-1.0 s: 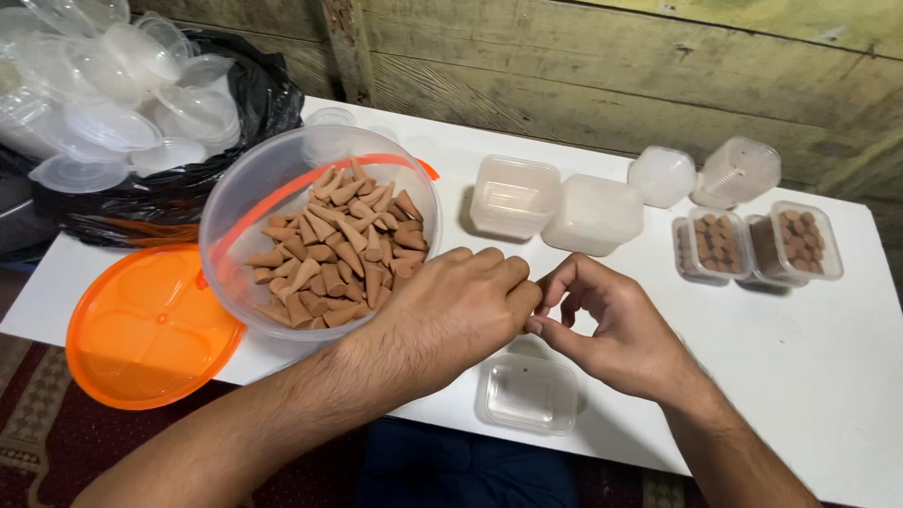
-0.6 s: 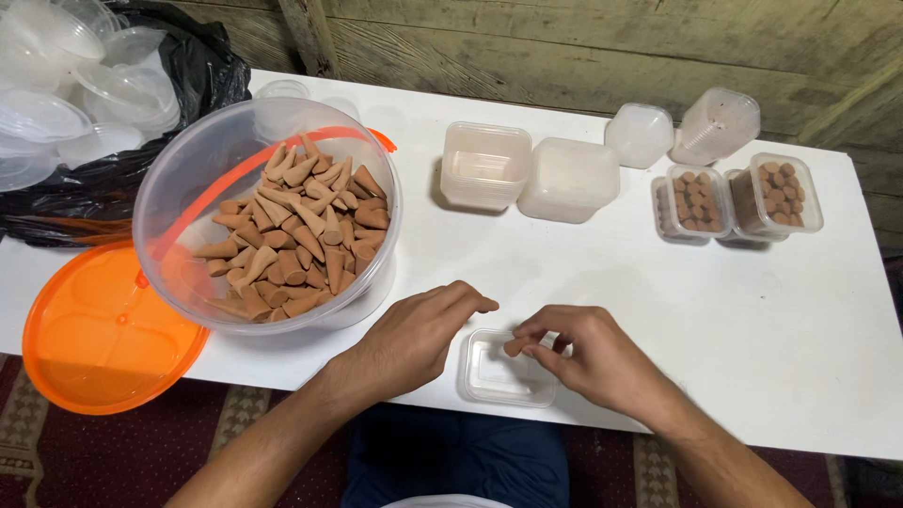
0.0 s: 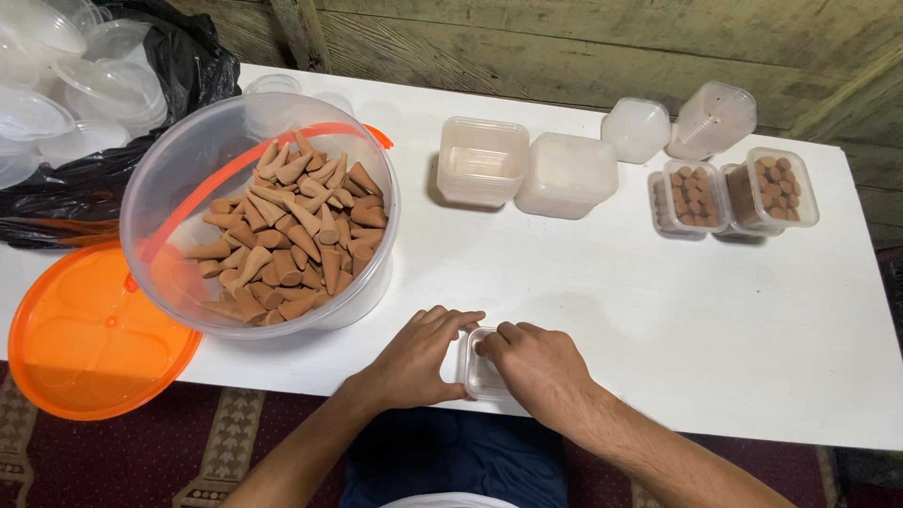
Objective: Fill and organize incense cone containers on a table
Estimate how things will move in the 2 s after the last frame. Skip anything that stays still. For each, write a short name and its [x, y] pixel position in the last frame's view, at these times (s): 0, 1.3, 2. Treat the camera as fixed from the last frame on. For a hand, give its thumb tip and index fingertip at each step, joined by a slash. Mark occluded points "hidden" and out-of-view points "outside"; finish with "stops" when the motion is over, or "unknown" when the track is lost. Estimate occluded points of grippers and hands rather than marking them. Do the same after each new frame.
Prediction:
right hand: [514, 362]/[491, 350] [493, 339]/[488, 341] [488, 336]/[485, 340]

